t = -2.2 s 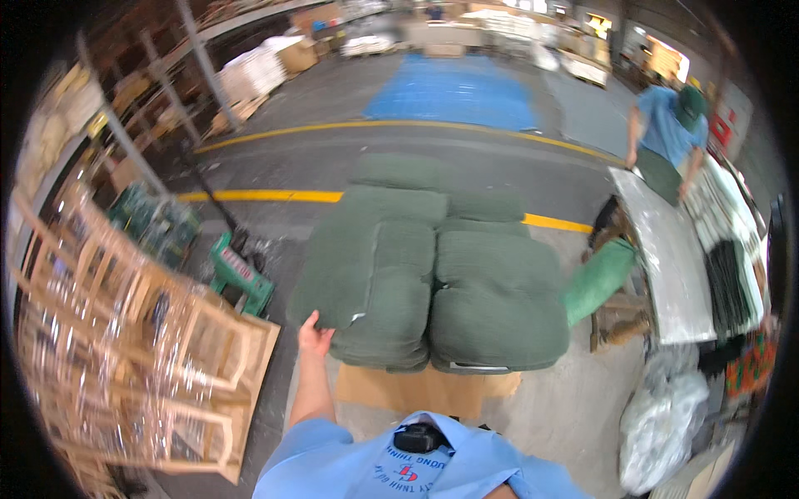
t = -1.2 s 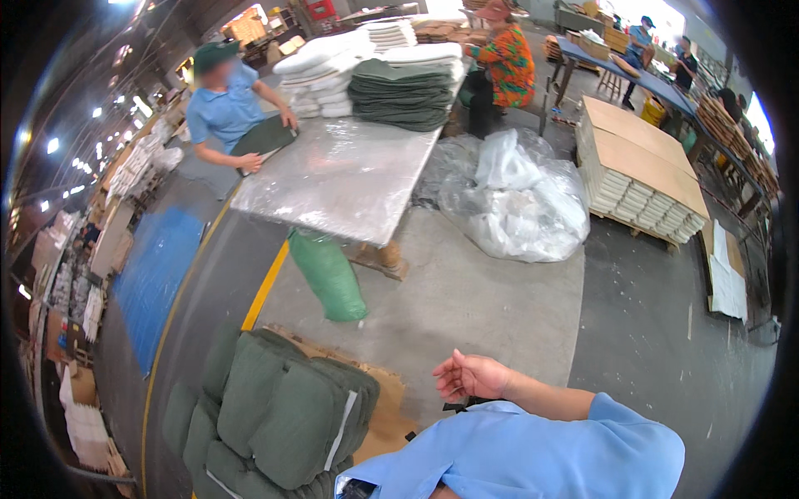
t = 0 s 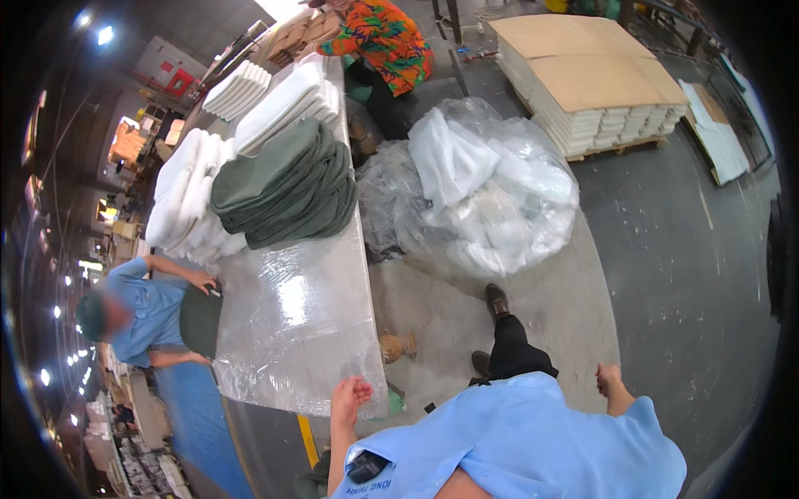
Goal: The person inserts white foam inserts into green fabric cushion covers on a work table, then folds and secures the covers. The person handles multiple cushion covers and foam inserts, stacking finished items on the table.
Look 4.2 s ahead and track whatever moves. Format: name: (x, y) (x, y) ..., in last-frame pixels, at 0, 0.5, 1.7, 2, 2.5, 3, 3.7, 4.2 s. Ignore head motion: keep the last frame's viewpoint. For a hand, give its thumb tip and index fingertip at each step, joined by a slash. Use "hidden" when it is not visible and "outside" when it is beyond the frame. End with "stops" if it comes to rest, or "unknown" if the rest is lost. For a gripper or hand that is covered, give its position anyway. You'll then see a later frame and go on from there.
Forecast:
white foam insert: (277, 101) (277, 101) (277, 101) (272, 105) (268, 99) (235, 168) (316, 318) (326, 323)
left hand: (353, 370)/(362, 373) (406, 329)/(412, 328) (308, 299)/(315, 299) (318, 289)/(330, 292) (306, 276)/(311, 276) (248, 328)/(255, 323) (322, 404)/(323, 396) (328, 403)/(339, 400)
right hand: (596, 364)/(595, 374) (558, 229)/(559, 229) (330, 76)/(341, 79) (313, 70)/(320, 79) (304, 73)/(305, 70) (286, 107)/(287, 105) (324, 253)/(324, 253) (337, 255)/(345, 245)

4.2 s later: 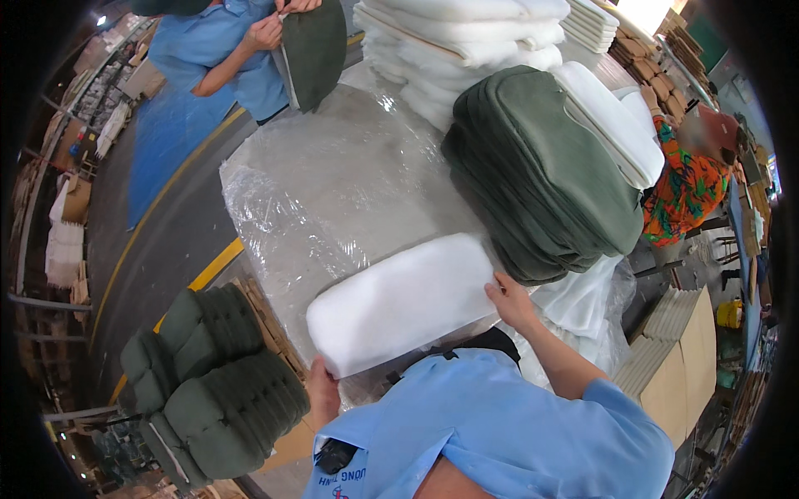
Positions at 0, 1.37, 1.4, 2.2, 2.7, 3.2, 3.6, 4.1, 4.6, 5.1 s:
white foam insert: (402, 303) (391, 316) (391, 317) (405, 338) stops
left hand: (315, 354)/(321, 349) (279, 339)/(300, 334) (281, 341)/(302, 338) (389, 369)/(388, 338) (391, 373)/(393, 343) (391, 372)/(394, 341) (392, 372)/(395, 341) (391, 371)/(394, 341) (393, 373)/(394, 341) (397, 369)/(397, 340)
right hand: (489, 285)/(497, 277) (484, 243)/(464, 257) (482, 251)/(463, 265) (476, 301)/(463, 297) (468, 245)/(467, 256) (481, 255)/(476, 269) (470, 268)/(473, 271) (481, 280)/(484, 287) (477, 268)/(477, 276) (483, 263)/(484, 264)

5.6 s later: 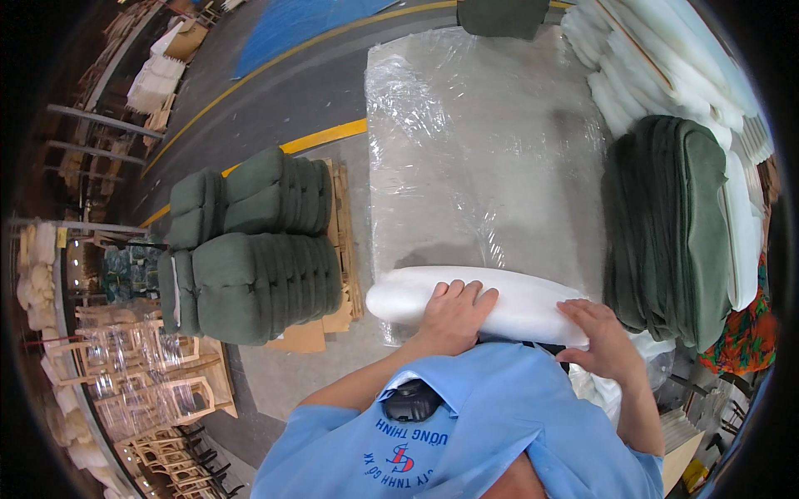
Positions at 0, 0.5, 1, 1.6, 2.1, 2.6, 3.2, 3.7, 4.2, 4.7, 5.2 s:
white foam insert: (481, 302) (470, 304) (470, 306) (490, 293) (524, 280) (523, 290) (506, 295) (496, 298) stops
green fabric cushion cover: (702, 225) (702, 225) (702, 225) (702, 225) (702, 225) (702, 225) (702, 225) (702, 224) (653, 286) (623, 322) (645, 307)
left hand: (473, 327)/(493, 294) (346, 268)/(362, 270) (368, 242)/(397, 246) (353, 241)/(384, 246) (378, 208)/(391, 216) (371, 216)/(382, 224) (360, 238)/(362, 233) (341, 282)/(333, 275) (433, 293)/(432, 270) (572, 340)/(576, 316) (606, 350)/(608, 329)
right hand: (562, 355)/(565, 305) (565, 340)/(558, 308) (563, 344)/(557, 312) (545, 318)/(553, 259) (555, 292)/(564, 266) (550, 276)/(558, 272) (564, 283)/(572, 267) (684, 200)/(687, 195) (602, 335)/(604, 314) (691, 328)/(687, 313) (678, 342)/(679, 333)

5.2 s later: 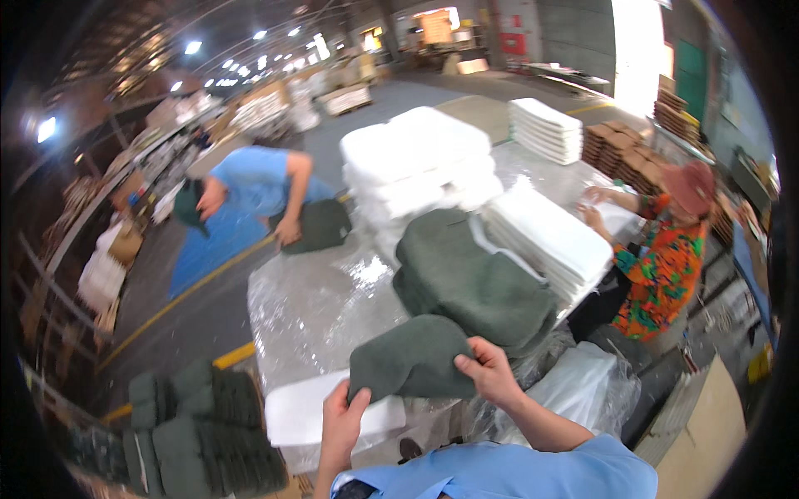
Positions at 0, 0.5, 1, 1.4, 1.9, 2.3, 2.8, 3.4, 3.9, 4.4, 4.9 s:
green fabric cushion cover: (412, 358) (411, 393) (417, 398) (422, 403) (423, 402) (409, 319) (416, 335) stops
left hand: (367, 391)/(368, 381) (349, 404)/(365, 389) (361, 422)/(375, 399) (358, 430)/(384, 410) (335, 406)/(359, 400) (266, 400)/(276, 395) (263, 397)/(267, 397) (250, 389)/(268, 390) (246, 384)/(255, 386) (333, 419)/(330, 394) (336, 423)/(331, 399)
right hand: (458, 359)/(455, 354) (450, 375)/(443, 371) (457, 370)/(455, 370) (462, 368)/(459, 368) (462, 374)/(462, 372) (387, 266)/(387, 254) (399, 392)/(417, 385) (393, 372)/(402, 378) (400, 389)/(400, 395) (407, 392)/(412, 386) (432, 341)/(446, 322)

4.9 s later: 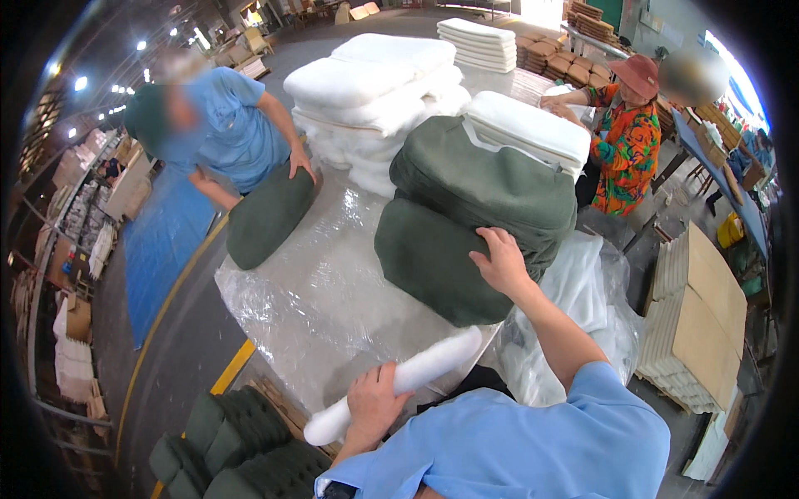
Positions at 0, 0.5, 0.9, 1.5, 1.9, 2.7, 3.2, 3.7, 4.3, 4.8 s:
white foam insert: (399, 378) (400, 377) (404, 375) (404, 373) (436, 346) (412, 342) (418, 345) (469, 331) stops
green fabric cushion cover: (442, 262) (438, 262) (440, 263) (436, 266) (436, 260) (471, 249) (484, 243) (398, 324) (390, 297) (385, 302)
left hand: (413, 392)/(395, 368) (410, 396)/(390, 375) (409, 393)/(391, 372) (392, 390)/(384, 372) (380, 378)/(375, 367) (397, 375)/(396, 355) (409, 379)/(404, 358) (398, 326)/(363, 290) (267, 305)/(264, 294) (327, 301)/(320, 290)
right hand: (475, 253)/(481, 229) (462, 252)/(468, 235) (464, 252)/(469, 237) (462, 249)/(465, 239) (452, 248)/(449, 240) (468, 193)/(465, 186) (496, 197)/(492, 191) (377, 285)/(363, 272) (416, 263)/(412, 240) (395, 244)/(393, 226)

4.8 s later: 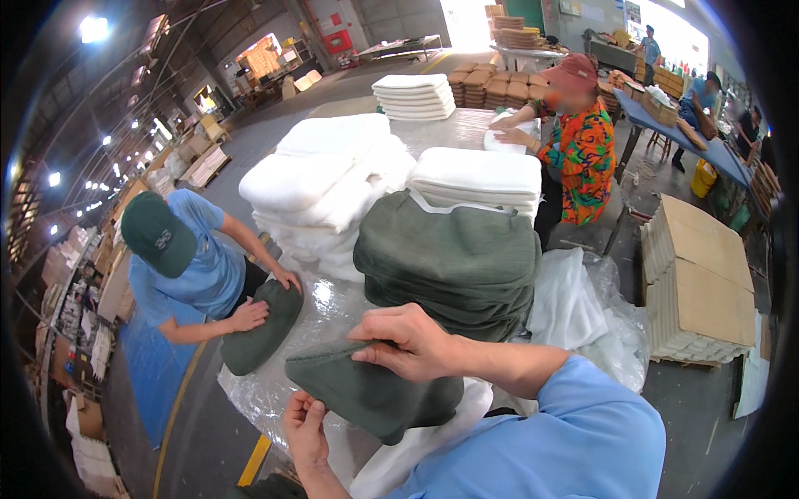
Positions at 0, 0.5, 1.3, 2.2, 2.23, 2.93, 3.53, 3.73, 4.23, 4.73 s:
white foam insert: (418, 443) (418, 443) (418, 443) (418, 443) (418, 443) outside outside outside (383, 475) (437, 407)
green fabric cushion cover: (375, 389) (316, 369) (394, 381) (389, 428) (390, 427) (397, 420) (372, 465) (383, 475) (389, 471) (399, 457)
left hand: (320, 401)/(312, 392) (267, 423)/(278, 388) (315, 432)/(332, 407) (339, 462)/(343, 454) (340, 461)/(344, 453) (341, 462)/(352, 443) outside/(344, 494) outside (356, 483)/(352, 482) (367, 495)/(360, 487)
right hand: (358, 359)/(353, 344) (337, 318)/(335, 308) (435, 332)/(435, 331) (353, 439)/(362, 449) (354, 439)/(363, 449) (349, 441)/(359, 449) (327, 498)/outside outside (344, 482)/(348, 478) (386, 402)/(384, 409)

